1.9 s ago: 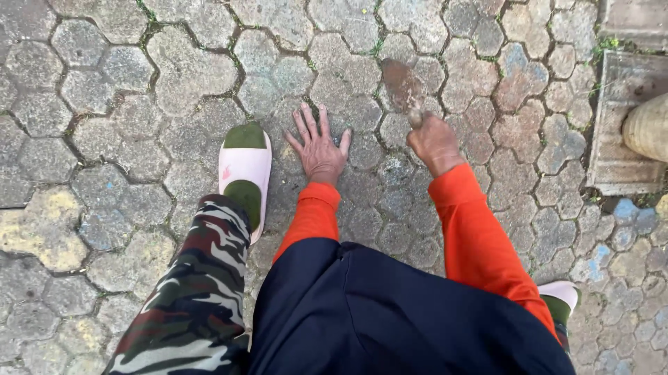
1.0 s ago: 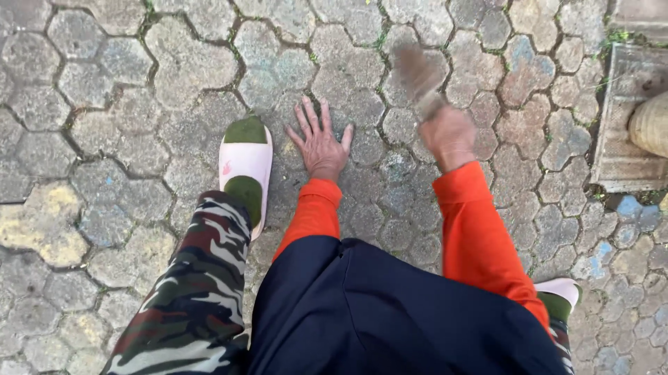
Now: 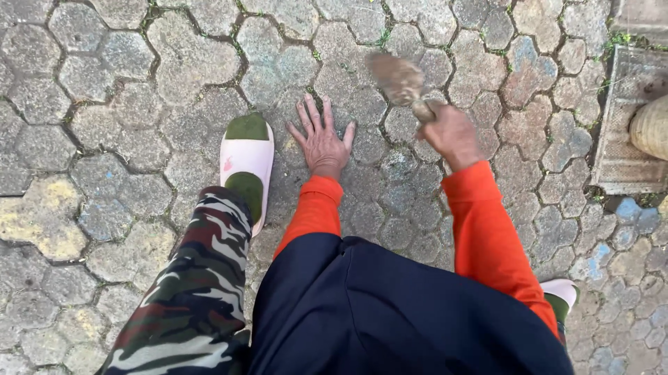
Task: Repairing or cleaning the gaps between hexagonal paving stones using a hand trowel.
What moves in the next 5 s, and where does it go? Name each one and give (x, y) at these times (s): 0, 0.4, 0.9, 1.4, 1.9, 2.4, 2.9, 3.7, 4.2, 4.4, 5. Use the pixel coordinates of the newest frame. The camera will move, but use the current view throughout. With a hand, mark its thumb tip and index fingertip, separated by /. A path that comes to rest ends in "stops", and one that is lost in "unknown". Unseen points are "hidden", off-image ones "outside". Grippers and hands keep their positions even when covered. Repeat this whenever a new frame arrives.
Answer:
rusty hand trowel with wooden handle: (403, 85) (413, 78) (413, 109) (448, 78) (418, 108) (422, 102) (450, 82) (411, 116) (457, 79) (434, 91) (412, 112)
right hand: (419, 129)/(422, 123) (426, 112)/(427, 106) (436, 135)/(432, 138) (455, 140)/(471, 107) (456, 155)/(458, 155) (448, 157)/(453, 148) (463, 142)/(467, 113) (443, 155)/(434, 135) (466, 142)/(465, 124) (468, 134)/(459, 122) (448, 158)/(446, 139)

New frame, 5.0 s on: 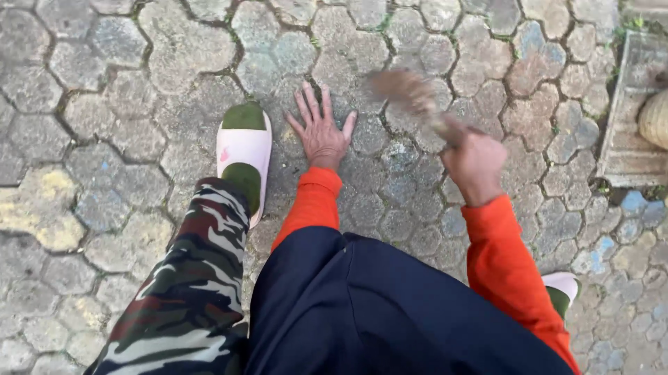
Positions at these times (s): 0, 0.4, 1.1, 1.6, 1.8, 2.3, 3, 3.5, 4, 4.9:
rusty hand trowel with wooden handle: (413, 99) (462, 71) (425, 81) (356, 49) (346, 57) (350, 64) (380, 14) (337, 60) (355, 34) (365, 7)
left hand: (354, 114)/(323, 87) (351, 112)/(320, 84) (352, 114)/(321, 86) (348, 113)/(308, 85) (342, 113)/(307, 87) (326, 119)/(283, 92) stops
right hand: (450, 146)/(448, 126) (484, 126)/(474, 108) (456, 118)/(450, 83) (391, 102)/(379, 66) (386, 109)/(372, 71) (362, 110)/(363, 110) (369, 80)/(371, 72) (359, 94)/(360, 88) (371, 103)/(377, 84) (364, 90)/(369, 77)

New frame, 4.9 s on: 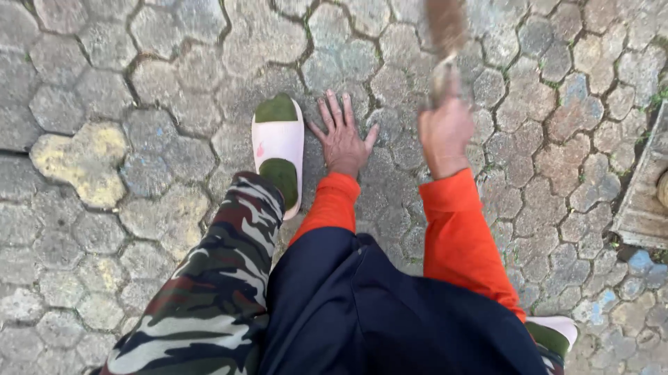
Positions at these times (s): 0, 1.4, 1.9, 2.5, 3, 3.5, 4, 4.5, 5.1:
rusty hand trowel with wooden handle: (446, 31) (396, 105) (425, 82) (421, 75) (390, 108) (411, 115) (411, 140) (429, 182) (362, 172)
left hand: (376, 126)/(344, 93) (371, 120)/(342, 93) (374, 121)/(342, 93) (373, 121)/(340, 91) (372, 122)/(341, 93) (378, 124)/(340, 91) (376, 123)/(345, 92) (425, 171)/(406, 159) (371, 207)/(366, 205)
right hand: (424, 107)/(431, 96) (415, 150)/(422, 130) (414, 154)/(419, 127) (409, 152)/(426, 118) (422, 152)/(421, 131) (424, 162)/(434, 137) (421, 198)/(438, 174) (441, 228)/(429, 225) (354, 281)/(352, 286)

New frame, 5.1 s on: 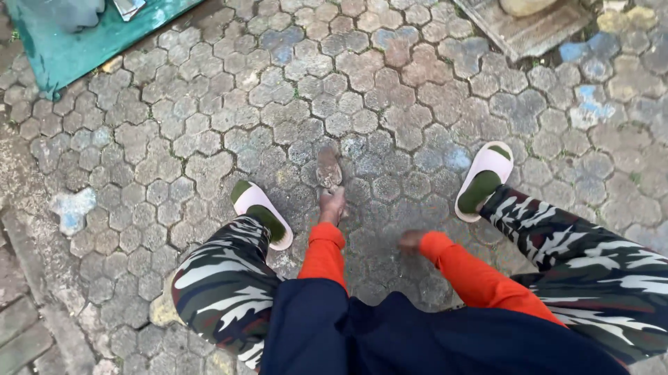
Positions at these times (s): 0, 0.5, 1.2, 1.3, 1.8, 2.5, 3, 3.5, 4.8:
rusty hand trowel with wooden handle: (330, 175) (324, 118) (317, 113) stops
left hand: (341, 183)/(339, 185) (343, 128)/(316, 133) (350, 197)/(351, 204) (351, 200)/(351, 207) (351, 190)/(352, 196) (283, 74)/(277, 72) (288, 72)/(271, 65) (290, 81)/(274, 76) (253, 61)/(249, 48)
right hand: (399, 246)/(404, 253) (394, 238)/(399, 239) (472, 263)/(470, 269) (471, 256)/(469, 263) (481, 237)/(474, 244) (375, 59)/(380, 44) (345, 26)/(360, 12) (345, 24)/(359, 12) (377, 26)/(375, 18)

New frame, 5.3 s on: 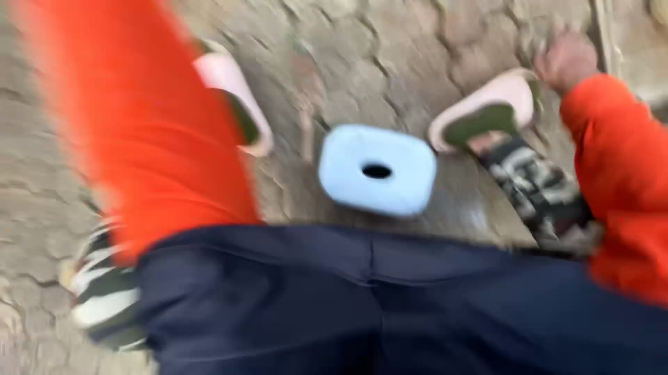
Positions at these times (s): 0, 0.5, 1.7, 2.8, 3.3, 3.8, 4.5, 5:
rusty hand trowel with wooden handle: (306, 89) (306, 89) (337, 104) (313, 80) (329, 68) (322, 80) (319, 72) (311, 88)
small blue plastic stool: (377, 171) (396, 219) (385, 215) stops
right hand: (524, 93)/(519, 67) (368, 176)/(375, 176) (363, 112)/(355, 102) (301, 23)/(310, 20) (319, 12)/(330, 7) (309, 29)/(318, 20) (307, 20)/(318, 12) (294, 40)/(300, 37)

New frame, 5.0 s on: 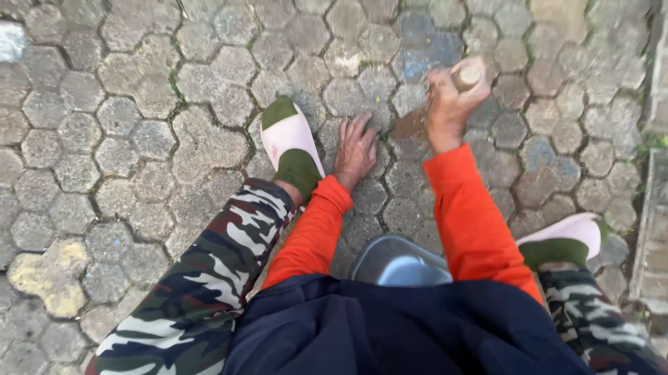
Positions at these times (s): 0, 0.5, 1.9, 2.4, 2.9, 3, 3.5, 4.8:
rusty hand trowel with wooden handle: (417, 121) (451, 85) (448, 97) (458, 89) (435, 111) (436, 114) (464, 92) (429, 142)
left hand: (372, 139)/(376, 125) (367, 134)/(372, 123) (384, 129)/(387, 111) (373, 117)/(375, 108) (385, 135)/(386, 118) (385, 136)/(386, 120) (383, 127)/(388, 119) (173, 99)/(165, 95)
right hand: (443, 69)/(455, 70) (480, 49)/(506, 48) (479, 53)/(491, 60) (512, 67)/(513, 77) (483, 72)/(489, 85) (486, 73)/(500, 78) (502, 64)/(521, 68) (474, 173)/(459, 171)

